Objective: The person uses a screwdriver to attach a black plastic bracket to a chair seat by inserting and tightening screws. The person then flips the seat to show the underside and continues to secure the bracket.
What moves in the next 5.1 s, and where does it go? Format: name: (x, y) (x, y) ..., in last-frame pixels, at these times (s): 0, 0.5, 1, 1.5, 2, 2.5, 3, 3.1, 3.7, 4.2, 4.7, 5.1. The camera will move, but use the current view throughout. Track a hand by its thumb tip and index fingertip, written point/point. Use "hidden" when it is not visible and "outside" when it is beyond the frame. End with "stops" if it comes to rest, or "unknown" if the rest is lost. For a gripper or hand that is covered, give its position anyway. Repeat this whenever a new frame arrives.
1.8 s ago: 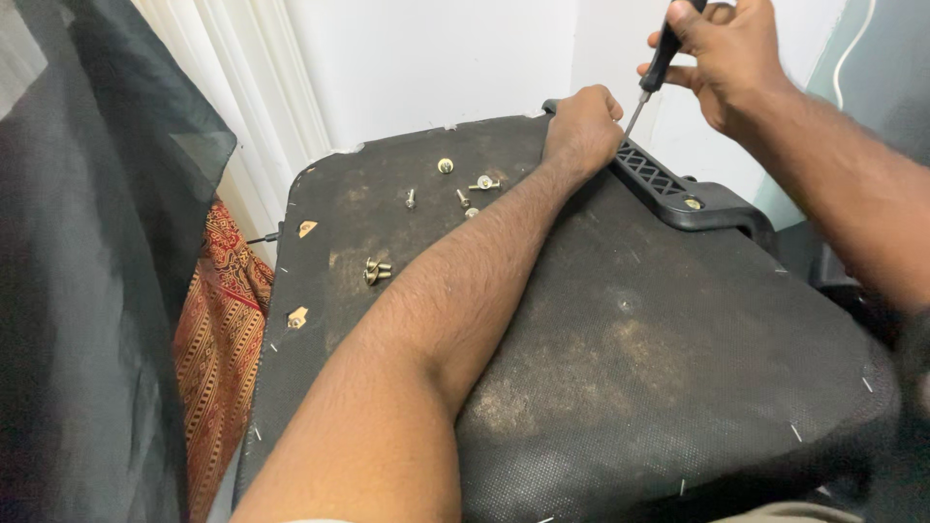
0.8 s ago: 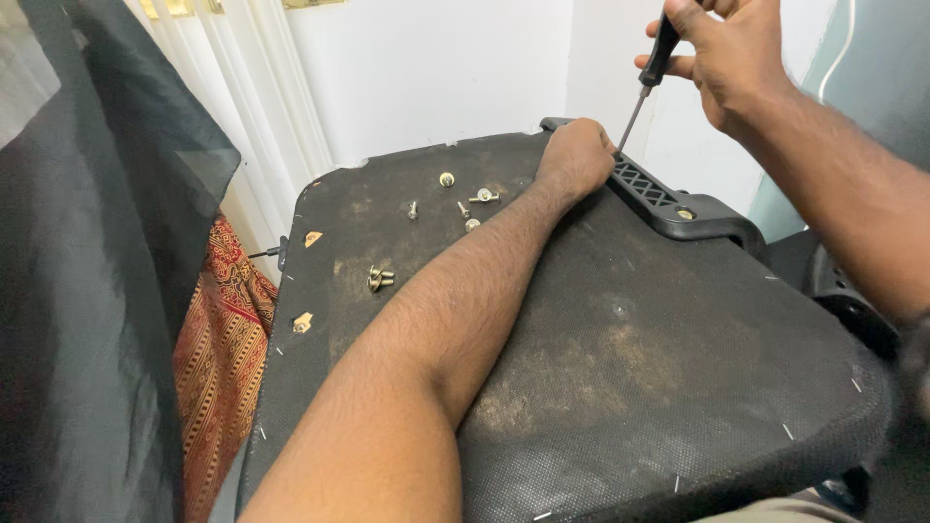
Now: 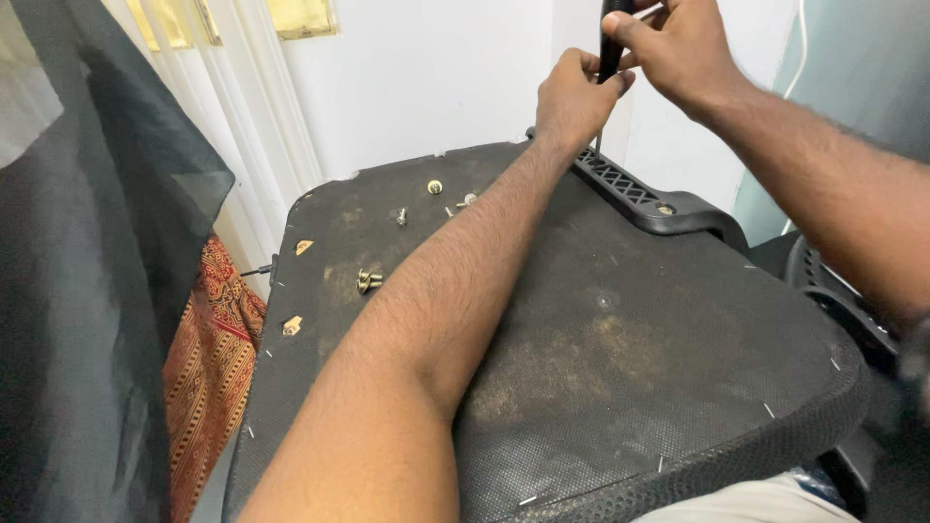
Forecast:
large black-handled screwdriver: (607, 70) (608, 61) (604, 47) (605, 57) (605, 70) (610, 69) (609, 69) (610, 65) (624, 61) (623, 58) (618, 56) (615, 60)
left hand: (627, 78)/(598, 72) (625, 65)/(602, 65) (618, 51)/(607, 61) (621, 62)/(600, 62) (618, 70)/(593, 73) (617, 77)/(601, 71) (637, 64)/(602, 70) (634, 65)/(604, 69) (640, 63)/(614, 64) (636, 63)/(614, 61) (628, 62)/(614, 59) (621, 62)/(611, 60)
right hand: (614, 20)/(614, 15) (617, 8)/outside outside (614, 11)/outside (598, 29)/outside (615, 26)/outside (605, 25)/outside (605, 21)/outside (630, 21)/outside (640, 7)/outside (642, 3)/outside (637, 0)/outside

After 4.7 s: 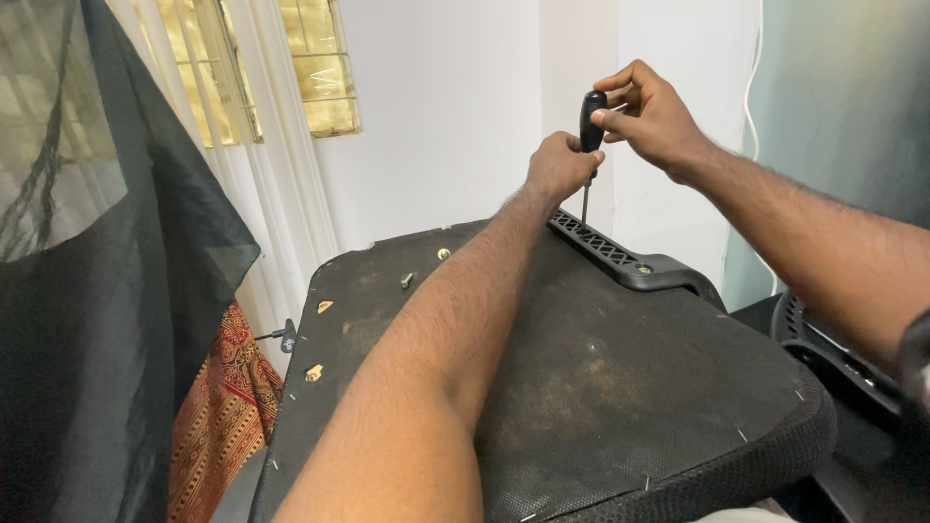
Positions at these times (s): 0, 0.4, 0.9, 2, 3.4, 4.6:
left hand: (598, 156)/(587, 154) (593, 156)/(585, 155) (598, 141)/(585, 138) (592, 140)/(558, 118) (591, 137)/(562, 121) (589, 134)/(562, 116)
right hand: (602, 115)/(604, 91) (597, 113)/(592, 92) (597, 111)/(592, 90) (598, 114)/(585, 92) (593, 111)/(581, 89) (564, 119)/(569, 96)

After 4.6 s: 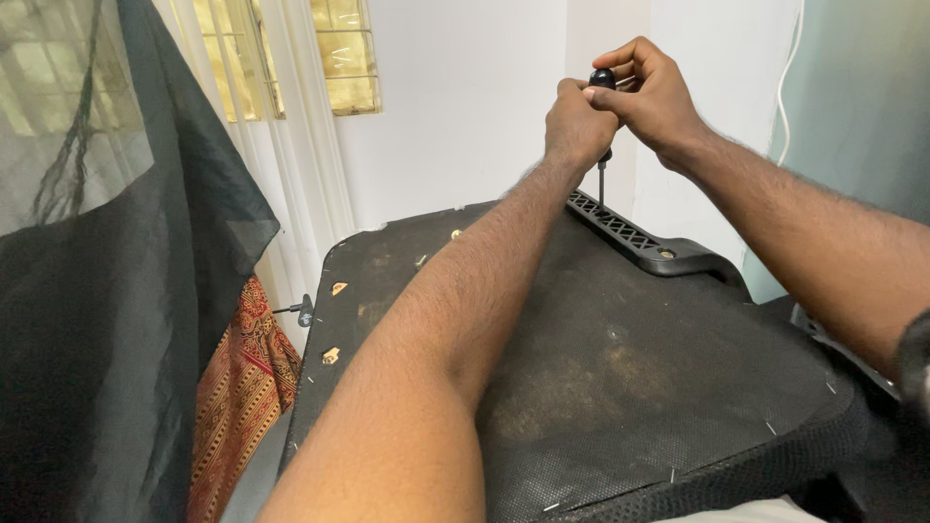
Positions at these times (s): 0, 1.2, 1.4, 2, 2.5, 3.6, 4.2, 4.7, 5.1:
large black-handled screwdriver: (603, 135) (607, 141) (610, 141) (627, 128) (620, 126) (632, 124) (636, 123) (640, 123) (651, 124)
left hand: (616, 111)/(589, 92) (613, 122)/(588, 103) (617, 119)/(593, 101) (641, 126)/(620, 121) (631, 120)/(616, 125) (641, 118)/(626, 118) (652, 119)/(621, 107) (650, 115)/(620, 102) (653, 120)/(634, 112)
right hand: (592, 94)/(599, 69) (608, 102)/(594, 76) (612, 101)/(599, 75) (629, 88)/(647, 58) (616, 97)/(631, 57) (637, 83)/(642, 58) (636, 81)/(646, 56) (651, 82)/(655, 55) (660, 78)/(671, 53)

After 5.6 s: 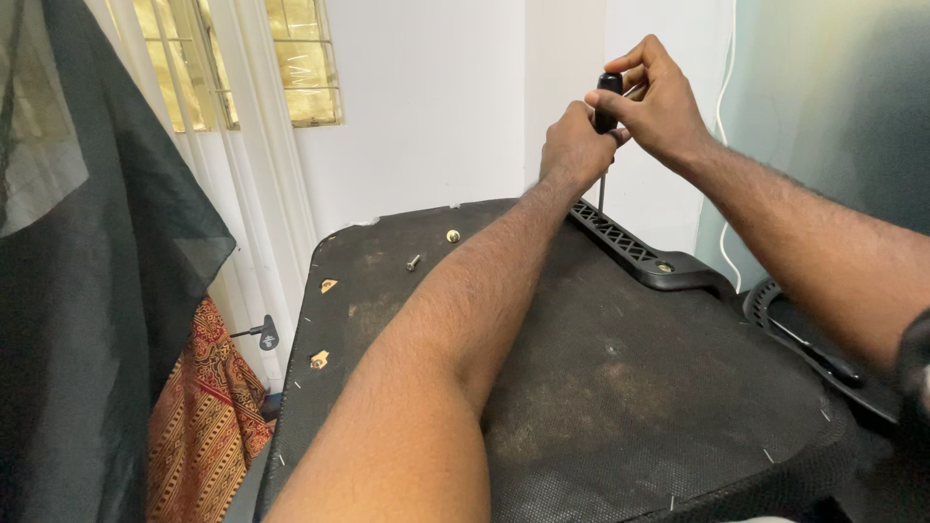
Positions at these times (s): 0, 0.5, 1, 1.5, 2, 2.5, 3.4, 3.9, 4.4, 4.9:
left hand: (625, 131)/(601, 130) (619, 138)/(600, 147) (627, 143)/(614, 145) (611, 138)/(599, 138) (617, 128)/(607, 129) (632, 140)/(613, 141) (628, 148)/(596, 127) (627, 151)/(594, 129) (616, 154)/(595, 133) (616, 182)/(606, 176)
right hand: (601, 97)/(617, 75) (600, 110)/(614, 77) (624, 101)/(629, 72) (624, 95)/(620, 61) (626, 105)/(623, 74) (618, 104)/(627, 78) (622, 113)/(635, 80) (624, 113)/(630, 79) (621, 111)/(624, 76) (626, 105)/(637, 76)

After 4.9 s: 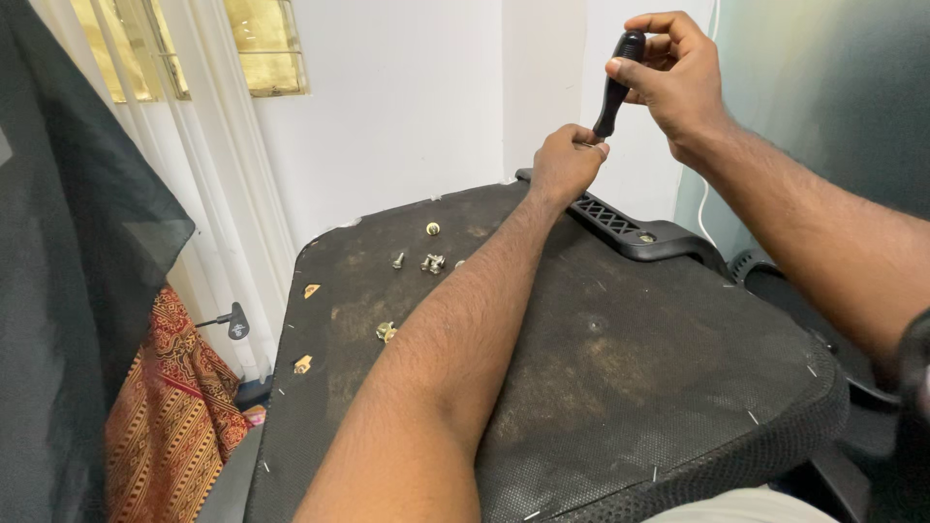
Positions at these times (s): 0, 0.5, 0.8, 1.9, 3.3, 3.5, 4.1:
large black-handled screwdriver: (607, 116) (584, 153) (563, 244) (590, 310) stops
black plastic armrest bracket: (785, 308) (785, 308) (785, 308) (785, 308) (784, 275) (794, 207) (720, 114)
left hand: (604, 150)/(593, 143) (578, 175)/(573, 177) (541, 247)/(552, 233) (706, 232)/(693, 211) (767, 303)/(751, 274) (776, 274)/(742, 251) (630, 51)/(620, 86)
right hand: (616, 65)/(628, 32) (613, 114)/(638, 85) (588, 268)/(585, 221) (690, 256)/(702, 230) (786, 337)/(803, 319) (793, 264)/(811, 249) (724, 94)/(724, 71)

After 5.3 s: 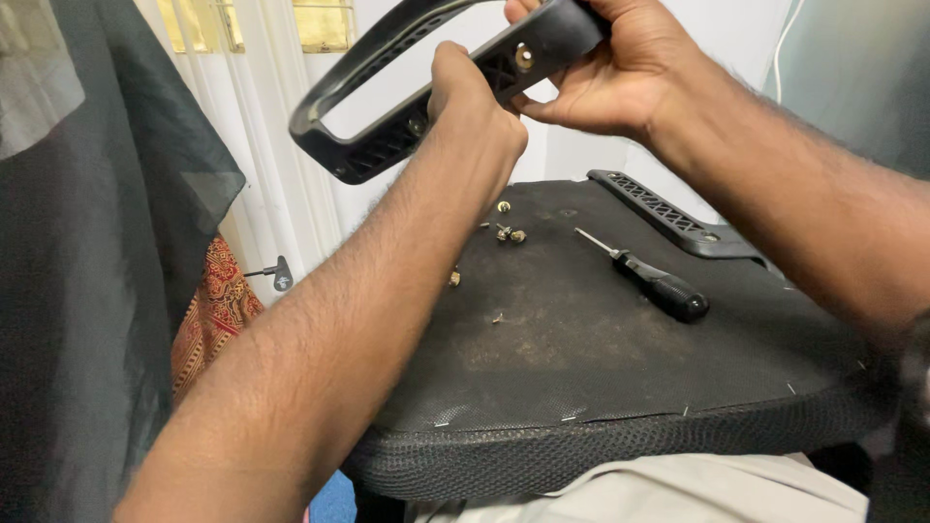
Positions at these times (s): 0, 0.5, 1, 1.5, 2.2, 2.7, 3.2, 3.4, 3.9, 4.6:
large black-handled screwdriver: (644, 275) (644, 275) (644, 275) (644, 275) (644, 275) (644, 275) (644, 275) (644, 275) (644, 275) (609, 313)
black plastic armrest bracket: (450, 87) (471, 88) (410, 127) (379, 211) (389, 275) (396, 284) (388, 284) (384, 286) (368, 291) (358, 296)
left hand: (459, 46)/(483, 56) (473, 82)/(421, 82) (435, 128)/(392, 168) (405, 188)/(370, 218) (400, 253)/(374, 259) (392, 255)/(392, 270) (391, 258)/(398, 286) (393, 261)/(397, 289) (380, 265)/(385, 287) (367, 266)/(375, 292)

